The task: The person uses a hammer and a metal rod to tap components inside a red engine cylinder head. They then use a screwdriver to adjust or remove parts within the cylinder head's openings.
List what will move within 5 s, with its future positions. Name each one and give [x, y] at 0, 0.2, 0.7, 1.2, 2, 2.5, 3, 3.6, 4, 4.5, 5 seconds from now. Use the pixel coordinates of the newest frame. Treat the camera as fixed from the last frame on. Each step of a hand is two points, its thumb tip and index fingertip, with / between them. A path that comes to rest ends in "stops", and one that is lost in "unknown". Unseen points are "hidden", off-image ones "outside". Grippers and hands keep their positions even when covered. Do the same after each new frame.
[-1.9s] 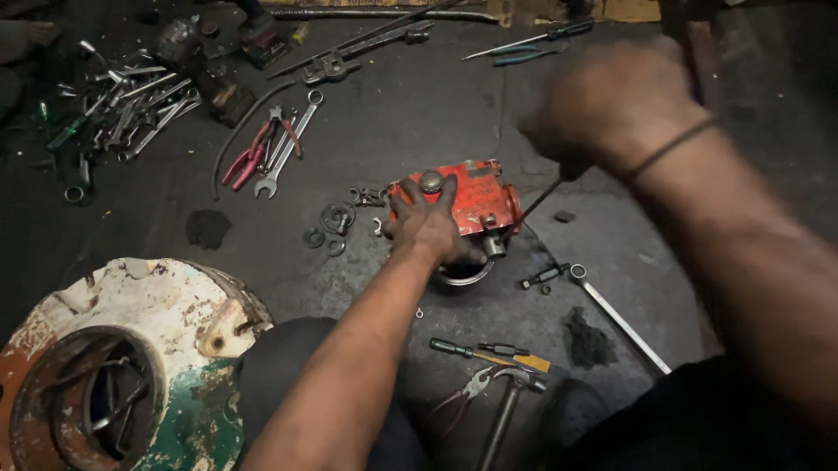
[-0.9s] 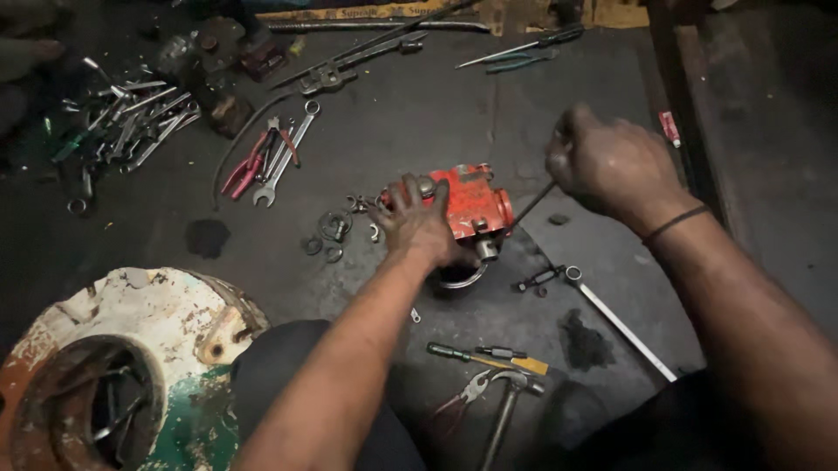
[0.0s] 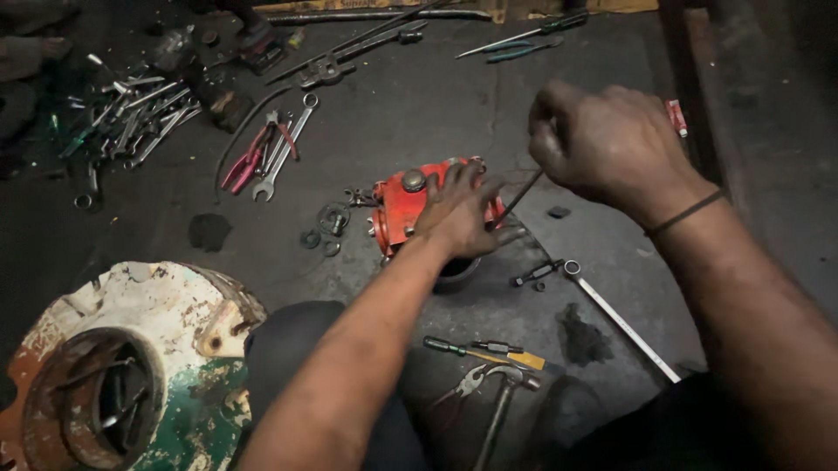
red engine cylinder head: [429, 209] [428, 205] [421, 211] [433, 210] [431, 184] [425, 196] [436, 210] [443, 203] [435, 196] [437, 212] [440, 225]
long metal rod screwdriver with dark handle: [530, 183] [534, 176] hidden hidden [526, 177] [545, 204] [523, 219] [524, 235] [510, 217] [519, 245] [539, 266]
left hand: [512, 238]/[502, 180] [508, 227]/[506, 194] [511, 218]/[510, 181] [494, 220]/[507, 198] [491, 219]/[494, 203] [518, 238]/[508, 208] [425, 201]/[376, 176] [390, 165]/[398, 186] [379, 158]/[390, 187] [387, 175]/[385, 216] [387, 186]/[388, 225]
right hand: [546, 127]/[550, 119] [543, 117]/[545, 112] [451, 110]/[476, 97] [459, 93]/[469, 83] [264, 135]/[237, 80] [569, 171]/[586, 178] [530, 191]/[562, 187] [552, 240]/[567, 237] [524, 221]/[573, 231] [548, 248]/[579, 261] [563, 271]/[583, 275]

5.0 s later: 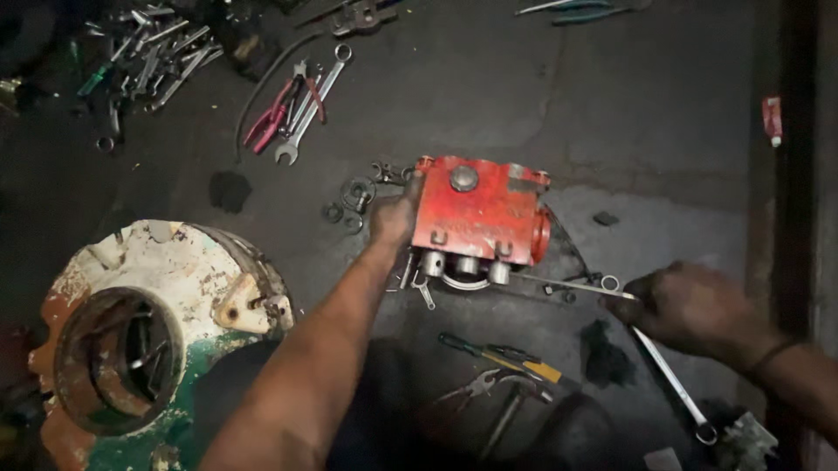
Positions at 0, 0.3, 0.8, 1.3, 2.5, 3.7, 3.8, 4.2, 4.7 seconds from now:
red engine cylinder head: [478, 216] [481, 212] [483, 224] [475, 209] [484, 207] [480, 203] [480, 203] [485, 197] [472, 192]
long metal rod screwdriver with dark handle: [589, 289] [610, 275] [590, 296] [578, 279] [626, 326] [572, 293] [573, 287] [562, 285] [548, 266]
left hand: [422, 168]/[420, 209] [421, 169]/[420, 209] [416, 171]/[412, 204] [416, 167]/[414, 196] [420, 167]/[423, 195] [418, 164]/[415, 196] [417, 164]/[417, 195] [418, 169]/[413, 190] [405, 179]/[404, 197]
right hand: [618, 304]/[640, 306] [645, 295]/[660, 295] [619, 297]/[620, 282] [601, 290]/[613, 290] [656, 353]/[679, 358] [608, 320]/[633, 314] [603, 310]/[634, 310] [601, 306]/[631, 300] [586, 272]/[617, 256]

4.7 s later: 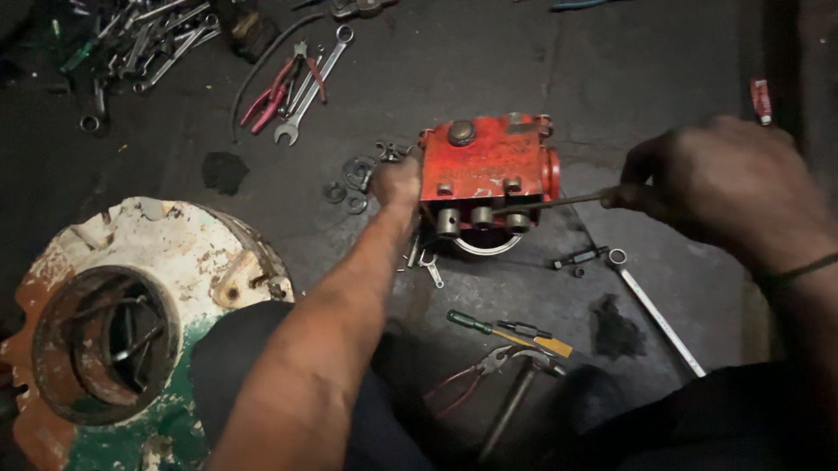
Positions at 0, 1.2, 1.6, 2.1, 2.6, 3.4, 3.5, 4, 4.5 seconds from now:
red engine cylinder head: [483, 169] [501, 153] [481, 136] [500, 156] [527, 201] [519, 201] [515, 199] [513, 187] [508, 183]
long metal rod screwdriver with dark handle: [576, 200] [687, 270] [723, 217] [631, 206] [601, 205] [569, 165] [574, 167] [625, 199] [666, 278]
left hand: [419, 154]/[416, 175] [446, 111]/[458, 127] [420, 94]/[460, 91] [441, 188]/[494, 154] [476, 215]/[516, 197] [435, 118]/[406, 121] [476, 127]/[443, 106] [486, 167]/[485, 170] [475, 156]/[450, 150]
right hand: [615, 199]/[643, 186] [753, 304]/[769, 302] [780, 261]/[804, 274] [668, 276]/[660, 278] [627, 260]/[641, 251] [570, 207]/[566, 210] [575, 204]/[574, 206] [639, 249]/[642, 243] [719, 320]/[707, 311]

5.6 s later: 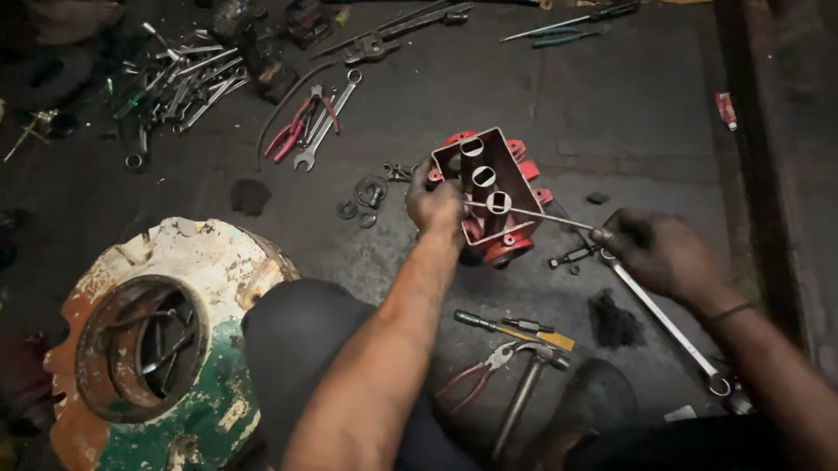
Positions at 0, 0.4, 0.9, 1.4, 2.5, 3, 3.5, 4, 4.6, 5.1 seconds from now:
long metal rod screwdriver with dark handle: [557, 220] [576, 234] [572, 257] [556, 281] [584, 317] [543, 211] [591, 210] [568, 314] [558, 307] [529, 298]
right hand: [595, 239]/[607, 243] [615, 250]/[625, 253] [603, 287]/[608, 306] [575, 320]/[564, 324] [608, 363]/[613, 356] [553, 258]/[562, 254] [580, 307]/[592, 298] [590, 368]/[600, 336] [579, 362]/[585, 340] [534, 352]/[537, 328]

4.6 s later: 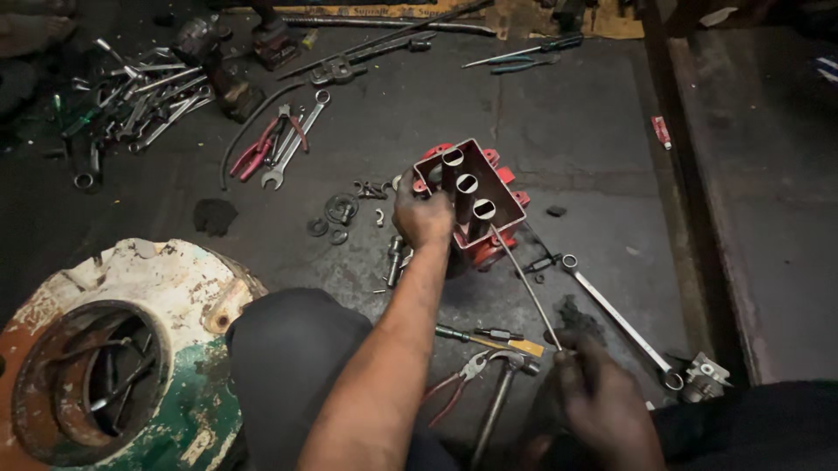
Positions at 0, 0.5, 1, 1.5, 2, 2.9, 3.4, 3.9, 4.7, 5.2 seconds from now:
long metal rod screwdriver with dark handle: [540, 309] [513, 301] [522, 292] [510, 277] [514, 281] [516, 273] [511, 287] [570, 342] [550, 241] [538, 246]
left hand: [436, 193]/[413, 169] [437, 192]/[413, 168] [440, 193]/[414, 168] [440, 195]/[417, 168] stops
right hand: [563, 358]/[565, 338] [521, 351]/[521, 330] [536, 337]/[526, 319] [524, 318]/[514, 301] [526, 310]/[506, 307] [527, 310]/[510, 303] [527, 303]/[505, 318] [599, 383]/[598, 369] [580, 265]/[576, 268] [577, 271]/[565, 285]

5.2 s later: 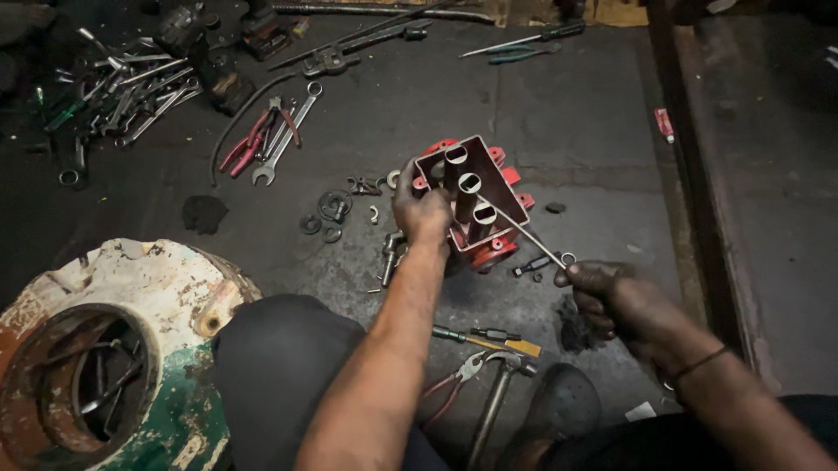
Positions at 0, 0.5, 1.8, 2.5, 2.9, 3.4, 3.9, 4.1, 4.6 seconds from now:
red engine cylinder head: [473, 199] [471, 196] [467, 194] [461, 192] [462, 190] [461, 191] [459, 193] [463, 182] [466, 188]
long metal rod screwdriver with dark handle: [537, 243] [549, 238] [519, 245] [520, 236] [577, 277] [637, 116] [508, 133] [535, 67] [590, 111]
left hand: [442, 193]/[415, 157] [442, 192]/[419, 160] [466, 205]/[446, 170] [464, 206]/[415, 163] [467, 207]/[430, 174] [463, 246]/[401, 158] [459, 239]/[408, 158] [463, 248]/[406, 159] [461, 251]/[410, 157]
right hand: [577, 269]/[564, 284] [576, 251]/[561, 268] [546, 278]/[528, 280] [543, 270]/[528, 274] [593, 300]/[598, 308] [518, 164]/[518, 154] [482, 160]/[489, 136] [504, 129]/[500, 119] [551, 164]/[535, 159]

